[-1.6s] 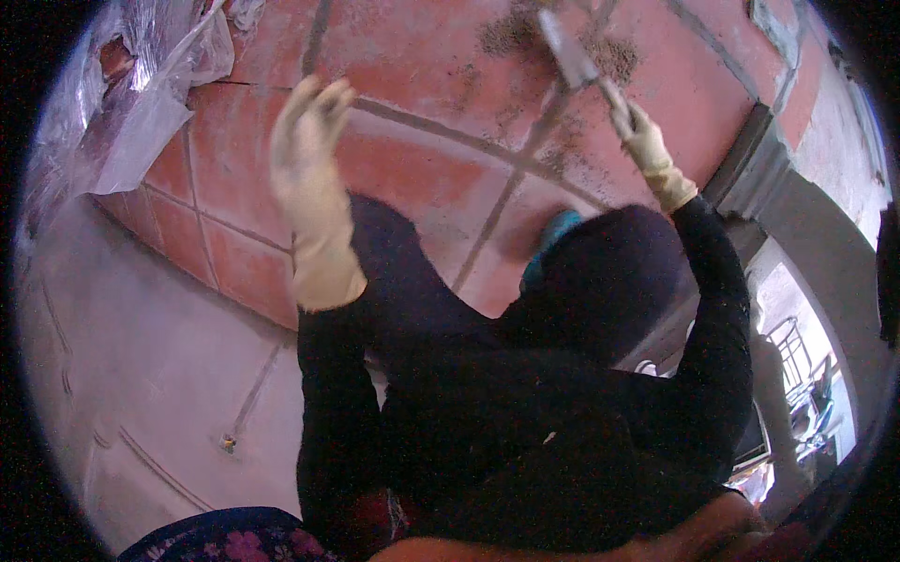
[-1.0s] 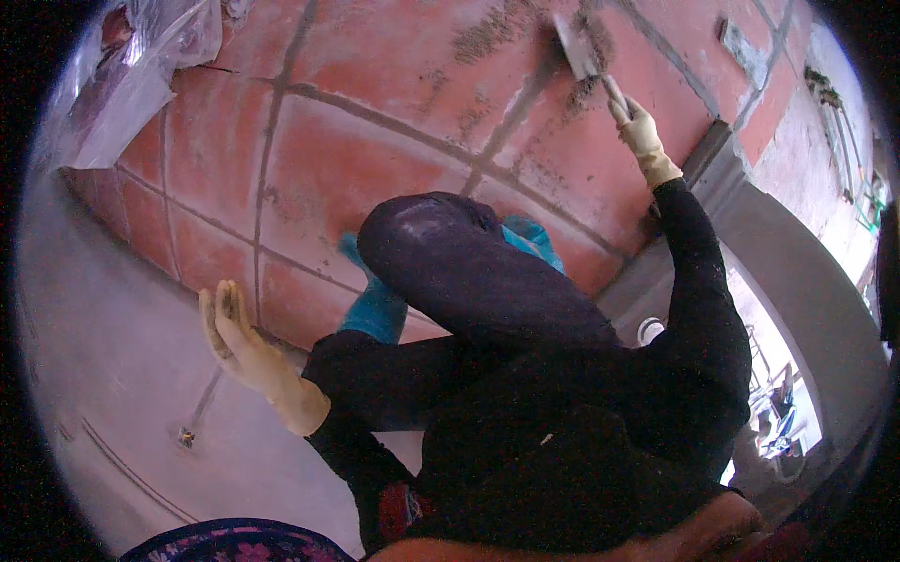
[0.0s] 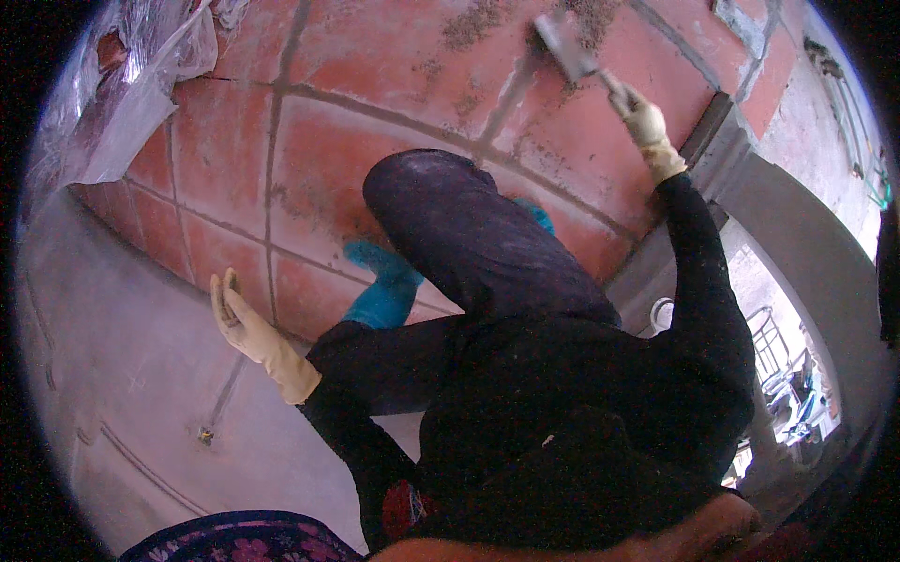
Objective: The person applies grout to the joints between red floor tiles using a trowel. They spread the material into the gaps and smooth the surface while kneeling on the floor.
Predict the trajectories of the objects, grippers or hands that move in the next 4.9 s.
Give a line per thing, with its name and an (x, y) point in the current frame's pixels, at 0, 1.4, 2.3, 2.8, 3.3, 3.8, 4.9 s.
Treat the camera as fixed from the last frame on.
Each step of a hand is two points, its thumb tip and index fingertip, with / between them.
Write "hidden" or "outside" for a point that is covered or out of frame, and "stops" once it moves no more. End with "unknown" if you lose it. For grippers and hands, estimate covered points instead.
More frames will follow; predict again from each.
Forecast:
metal trowel with wooden handle: (577, 58) (592, 10) (610, 23) (580, 107) (551, 104) (410, 152) (368, 98)
left hand: (228, 290)/(217, 276) (231, 290)/(221, 275) (228, 283)/(218, 267) (225, 270)/(217, 256) (220, 298)/(207, 285) (256, 405)/(241, 392) (271, 416)/(255, 392)
right hand: (609, 97)/(613, 84) (620, 47)/(624, 42) (644, 66)/(647, 57) (620, 145)/(621, 134) (597, 130)/(601, 118) (467, 158)/(474, 151) (384, 102)/(396, 111)

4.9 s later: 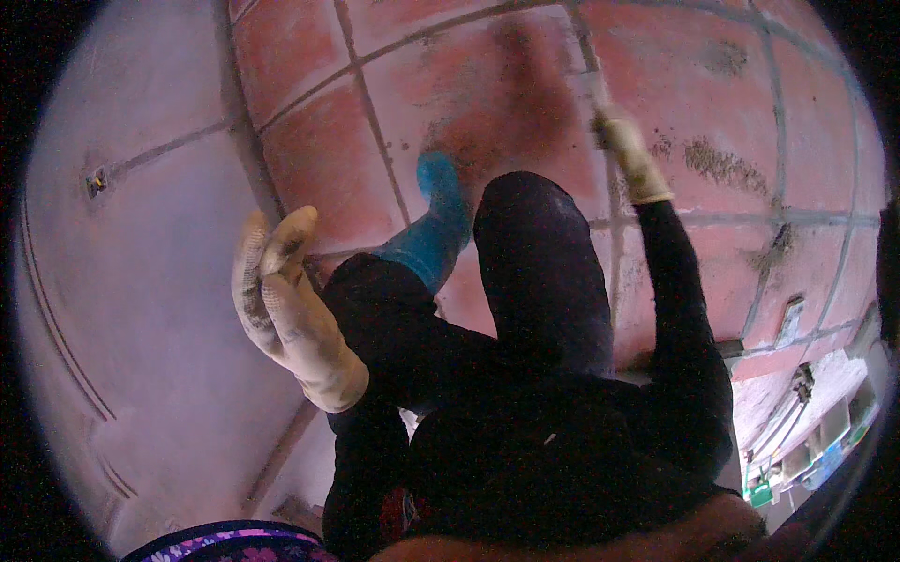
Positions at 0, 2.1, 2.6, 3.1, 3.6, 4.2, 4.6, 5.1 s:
metal trowel with wooden handle: (591, 87) (578, 31) (636, 41) hidden hidden (730, 88) (584, 178) (674, 182)
left hand: (264, 285)/(254, 220) (271, 299)/(254, 232) (268, 293)/(258, 227) (276, 279)/(259, 224) (274, 262)/(260, 224) (293, 221)/(281, 183) (302, 190)/(284, 154) (306, 132)/(288, 90)
right hand: (597, 106)/(591, 119) (598, 52)/(598, 29) (628, 55)/(630, 34) (680, 55)/(680, 40) (709, 60)/(714, 39) (731, 110)/(740, 95) (626, 231)/(622, 201) (681, 234)/(691, 213)

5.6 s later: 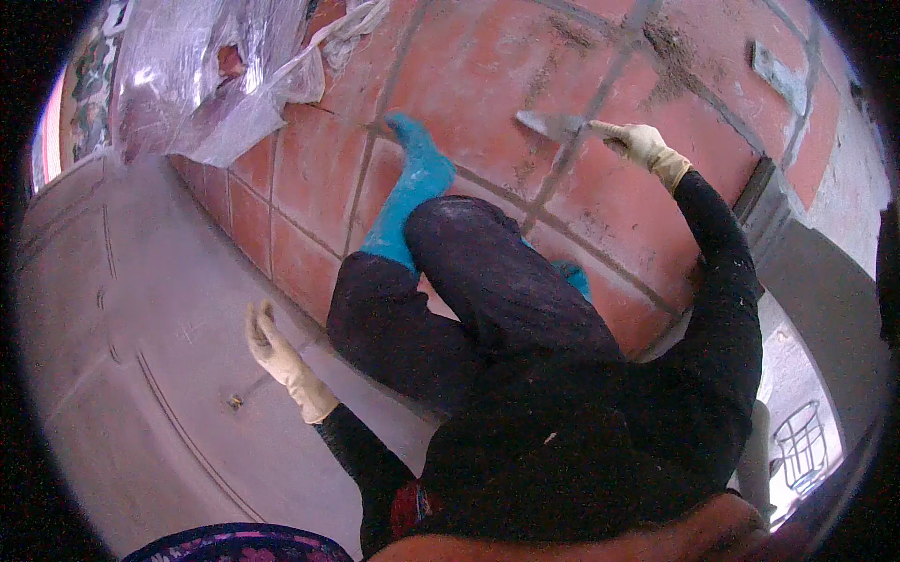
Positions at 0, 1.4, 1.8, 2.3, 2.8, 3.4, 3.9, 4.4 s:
metal trowel with wooden handle: (562, 128) (722, 125) (723, 83) (693, 62) (737, 49) (761, 140) (690, 89) (773, 150)
left hand: (261, 315)/(253, 305) outside outside outside (630, 113)/(650, 89) outside outside (709, 137)/(719, 103)
right hand: (612, 141)/(596, 121) (705, 143)/(725, 147) (722, 115)/(739, 113) (680, 86)/(699, 89) (734, 79)/(753, 92) (743, 174)/(759, 178) (691, 150)/(708, 130) (750, 182)/(771, 185)

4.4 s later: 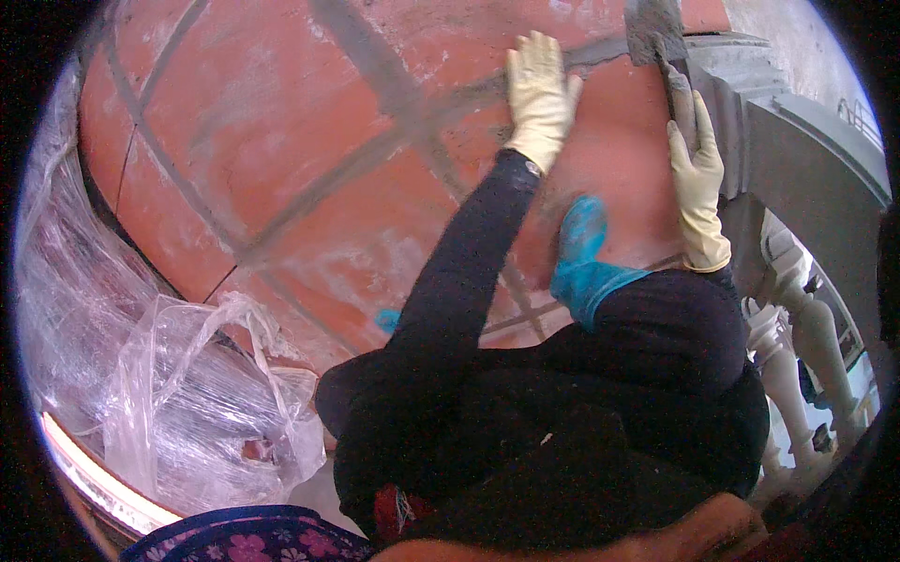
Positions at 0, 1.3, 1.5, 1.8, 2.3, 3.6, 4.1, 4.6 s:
metal trowel with wooden handle: (661, 42) (704, 64) (710, 65) (700, 61) (677, 46) (591, 92) (574, 102) (600, 85)
left hand: (579, 84)/(550, 38) (637, 83)/(646, 54) (591, 100)/(594, 56) (569, 74)/(544, 28) (498, 96)/(466, 56) (350, 208)/(324, 214) unknown
right hand: (672, 124)/(693, 93) (689, 102)/(712, 78) (696, 101)/(719, 81) (682, 96)/(703, 73) (668, 104)/(686, 77) (621, 146)/(630, 118) (597, 158)/(604, 124) (623, 149)/(631, 117)

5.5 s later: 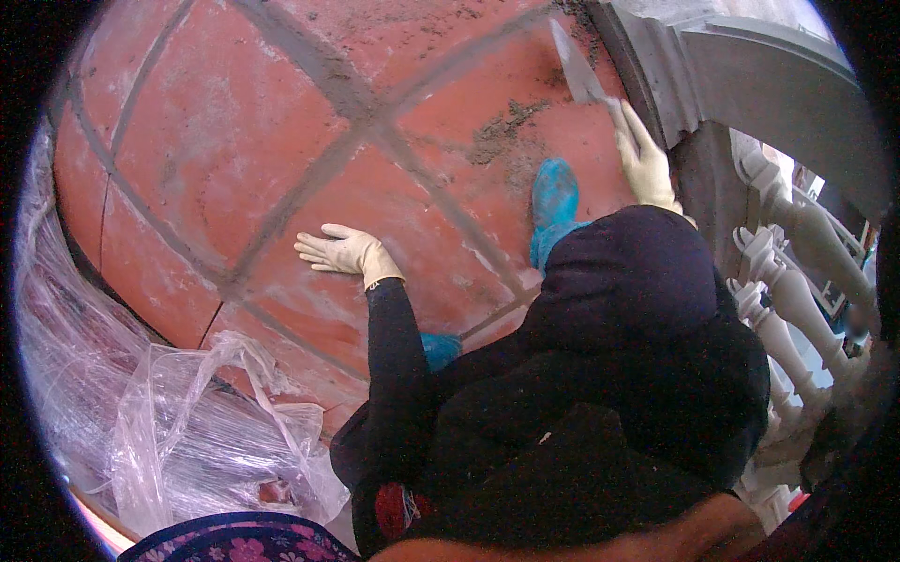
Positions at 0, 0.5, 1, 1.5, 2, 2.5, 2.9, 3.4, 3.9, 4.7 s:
metal trowel with wooden handle: (584, 77) (566, 37) (586, 59) (604, 76) (615, 73) (493, 102) (529, 94) (542, 75) (592, 47) (591, 44)
right hand: (618, 130)/(624, 101) (592, 85)/(603, 59) (615, 110)/(622, 87) (632, 124)/(638, 106) (640, 120)/(641, 109) (552, 139)/(547, 106) (583, 136)/(582, 106) (587, 117)/(590, 91) (622, 91)/(629, 73) (619, 86)/(628, 72)

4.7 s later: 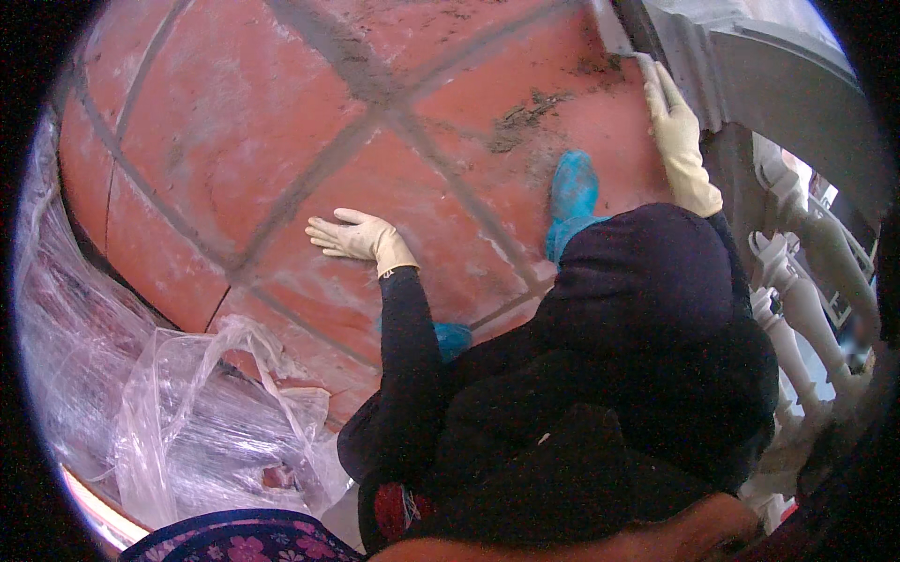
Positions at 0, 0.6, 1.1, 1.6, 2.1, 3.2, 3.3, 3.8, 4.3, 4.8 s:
metal trowel with wooden handle: (617, 37) (593, 56) (621, 38) (588, 53) (589, 59) (603, 56) (597, 58) (623, 46) (629, 43) (562, 79)
right hand: (645, 81)/(654, 67) (629, 104)/(638, 80) (643, 85)/(648, 69) (631, 103)/(635, 78) (632, 104)/(637, 77) (647, 97)/(648, 75) (643, 101)/(644, 80) (652, 91)/(657, 69) (653, 80)/(659, 70) (614, 124)/(618, 92)

